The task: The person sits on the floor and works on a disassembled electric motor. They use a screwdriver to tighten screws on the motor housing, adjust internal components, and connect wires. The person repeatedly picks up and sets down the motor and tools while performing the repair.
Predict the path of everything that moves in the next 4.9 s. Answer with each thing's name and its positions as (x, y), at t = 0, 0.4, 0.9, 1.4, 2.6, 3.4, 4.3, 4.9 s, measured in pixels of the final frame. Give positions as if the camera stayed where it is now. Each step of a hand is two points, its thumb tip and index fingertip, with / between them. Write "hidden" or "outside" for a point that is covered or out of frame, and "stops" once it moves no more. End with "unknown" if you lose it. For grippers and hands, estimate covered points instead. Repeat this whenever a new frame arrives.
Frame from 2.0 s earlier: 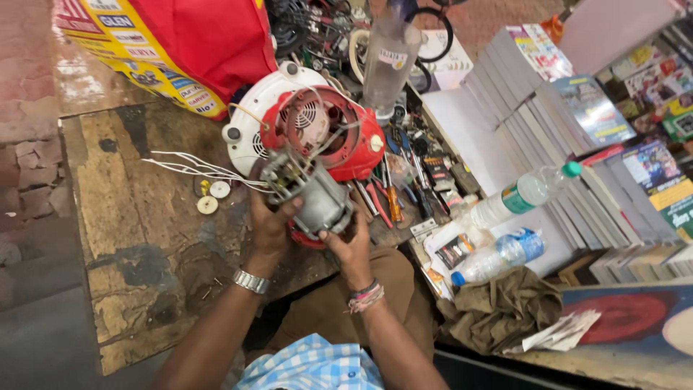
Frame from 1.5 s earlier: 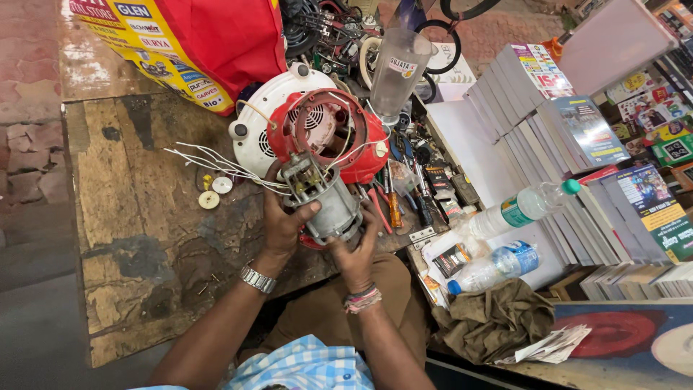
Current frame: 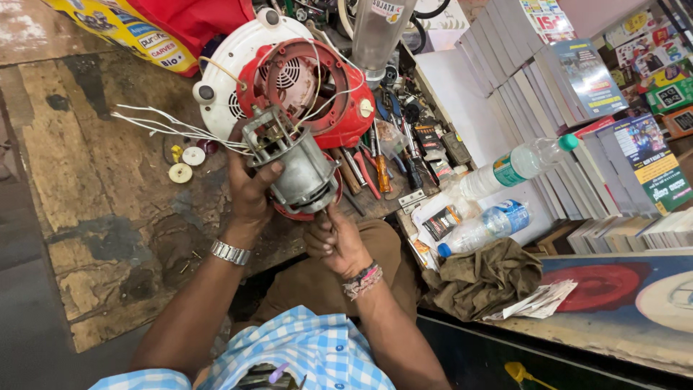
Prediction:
grey electric motor with white wires: (292, 165) (282, 165) (279, 172) (285, 173) (297, 178) (296, 166) (306, 172) (306, 171)
silver metal socket tube: (353, 166) (353, 166) (353, 166) hidden (366, 170) (348, 173) stops
left hand: (277, 166)/(249, 116) (264, 160)/(253, 125) (254, 162)/(246, 129) (266, 163)/(253, 124) (275, 166)/(265, 135) (270, 160)/(258, 126) (287, 166)/(272, 127) (285, 167)/(271, 129)
right hand: (340, 198)/(323, 224) (352, 204)/(358, 195) (363, 184)/(365, 179) (357, 173)/(358, 173) (362, 198)/(376, 174) (306, 206)/(342, 168) (334, 199)/(361, 176) (310, 208)/(349, 179)

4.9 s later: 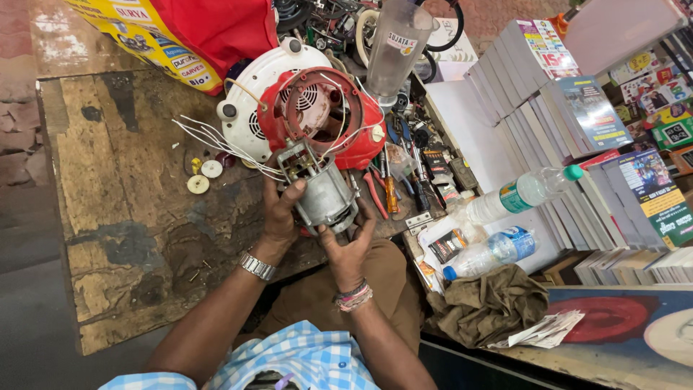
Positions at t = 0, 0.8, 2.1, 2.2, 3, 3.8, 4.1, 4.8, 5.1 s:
grey electric motor with white wires: (319, 190) (312, 191) (270, 177) (271, 177) (293, 175) (309, 194) stops
left hand: (300, 185)/(289, 149) (288, 185)/(280, 148) (237, 165)/(286, 159) (235, 162)/(286, 155) (303, 190)/(258, 132) (320, 224)/(289, 164) (302, 235)/(268, 203) (340, 247)/(336, 245) (333, 250)/(328, 245)
right hand: (320, 226)/(360, 199) (318, 229)/(362, 204) (319, 235)/(323, 226) (319, 235)/(323, 227) (333, 233)/(336, 226) (346, 241)/(347, 230) (347, 233)/(347, 226) (348, 210)/(345, 207) (339, 202)/(337, 200)

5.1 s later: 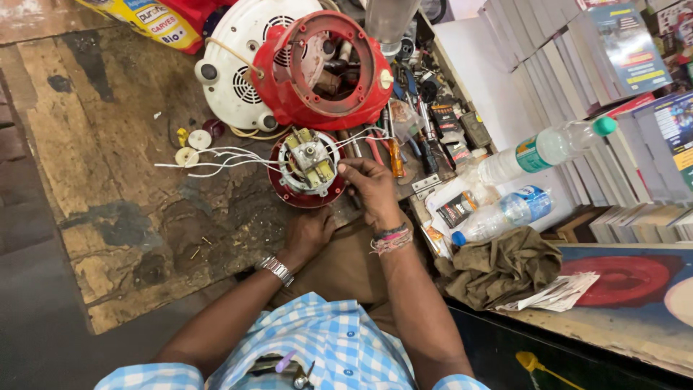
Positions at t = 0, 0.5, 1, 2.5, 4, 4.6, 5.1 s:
left hand: (337, 216)/(332, 211) (255, 192)/(260, 192) (279, 137)/(281, 142) (275, 148)/(281, 150) (271, 136)/(270, 129) (277, 152)/(277, 142) (274, 160)/(275, 149)
right hand: (341, 166)/(339, 163) (340, 167)/(338, 164) (344, 164)/(342, 163) (344, 164)/(343, 164) (349, 187)/(355, 180) stops

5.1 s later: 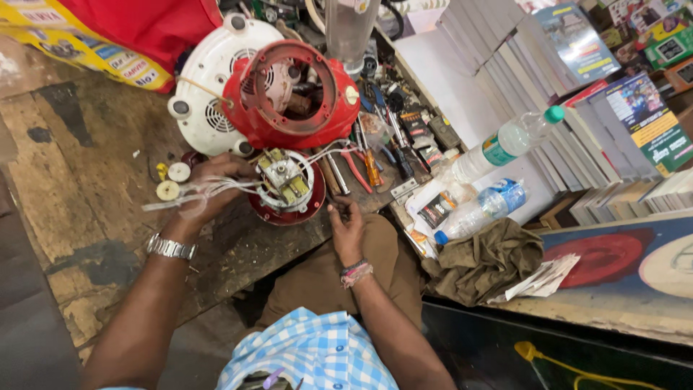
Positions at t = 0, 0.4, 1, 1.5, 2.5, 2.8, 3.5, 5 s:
orange-handled screwdriver: (370, 163) (370, 163) (370, 155) (391, 130) (285, 106) (285, 105) (252, 100) (254, 114)
left hand: (251, 184)/(252, 173) (256, 171)/(255, 168) (257, 166)/(257, 164) (263, 165)/(263, 157) (266, 165)/(266, 155) (266, 166)/(266, 156) (265, 166)/(264, 154) (264, 170)/(263, 161)
right hand: (330, 206)/(335, 199) (332, 207)/(335, 200) (368, 174)/(379, 157) (404, 133)/(415, 131) (277, 110)/(280, 52) (275, 111)/(278, 54) (240, 113)/(222, 60) (253, 126)/(222, 76)

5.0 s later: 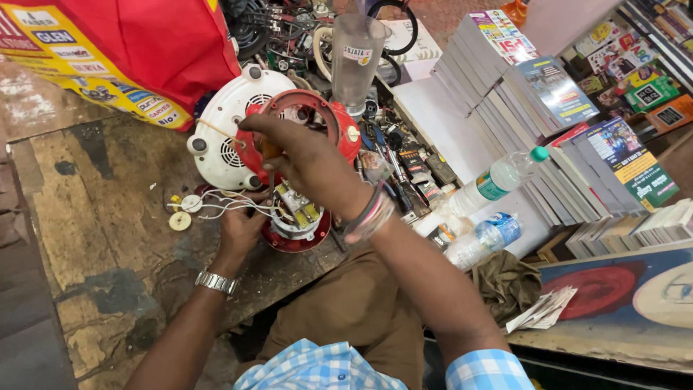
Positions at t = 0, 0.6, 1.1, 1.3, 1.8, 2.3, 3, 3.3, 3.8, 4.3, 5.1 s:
grey electric motor with white wires: (296, 210) (294, 211) (295, 211) (304, 215) (298, 210) (288, 232) (291, 228) (288, 226) (286, 228) (285, 228) (293, 213)
orange-handled screwdriver: (270, 154) (278, 167) (271, 165) (269, 161) (263, 154) (257, 146) (255, 155) (251, 149) hidden hidden hidden
left hand: (271, 204)/(270, 195) (268, 210)/(267, 198) (267, 213)/(265, 200) (265, 216)/(262, 211) (260, 214)/(258, 205) (265, 216)/(260, 205) (265, 212)/(263, 203) (263, 211)/(261, 201) (261, 212)/(258, 205) (277, 229)/(268, 206) (295, 237)/(267, 196)
right hand: (267, 164)/(243, 121) (272, 169)/(257, 179) (260, 146)/(252, 168) (264, 132)/(254, 137) (203, 153)/(195, 112) (235, 180)/(211, 131) (242, 163)/(230, 119) (247, 175)/(229, 132) (238, 166)/(212, 129) (238, 167)/(199, 126) (218, 146)/(203, 141)

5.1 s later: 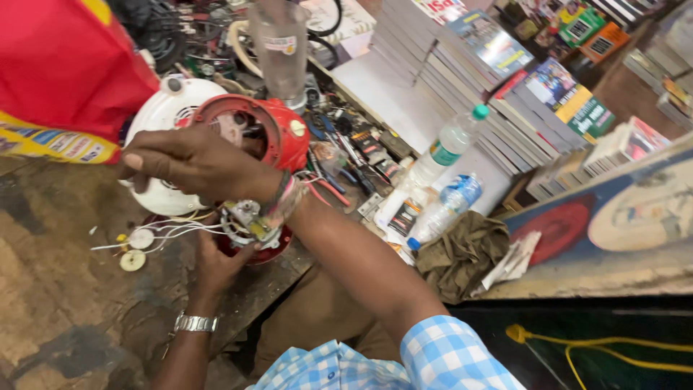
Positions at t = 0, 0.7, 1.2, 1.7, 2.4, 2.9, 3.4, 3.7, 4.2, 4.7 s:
grey electric motor with white wires: (251, 222) (241, 233) (260, 224) (243, 232) (263, 218) (252, 221) (248, 216) (252, 219) stops
orange-handled screwdriver: hidden hidden (165, 173) (176, 173) (192, 173) (193, 154) (319, 149) (288, 171) (286, 171) (278, 173)
left hand: (258, 245)/(219, 211) (254, 251)/(223, 221) (250, 261)/(226, 233) (256, 252)/(227, 225) (260, 259)/(237, 235) (257, 242)/(221, 211) (250, 259)/(233, 254) (281, 239)/(270, 204) (280, 228)/(277, 198) (282, 222)/(275, 197)
right hand: (131, 175)/(114, 173) (130, 173)/(132, 186) (131, 174)/(131, 180) (123, 173)/(130, 193) (164, 162)/(167, 177) (175, 173)/(176, 122) (302, 164)/(315, 103) (282, 184)/(278, 134) (278, 183)/(272, 132) (273, 188)/(263, 144)

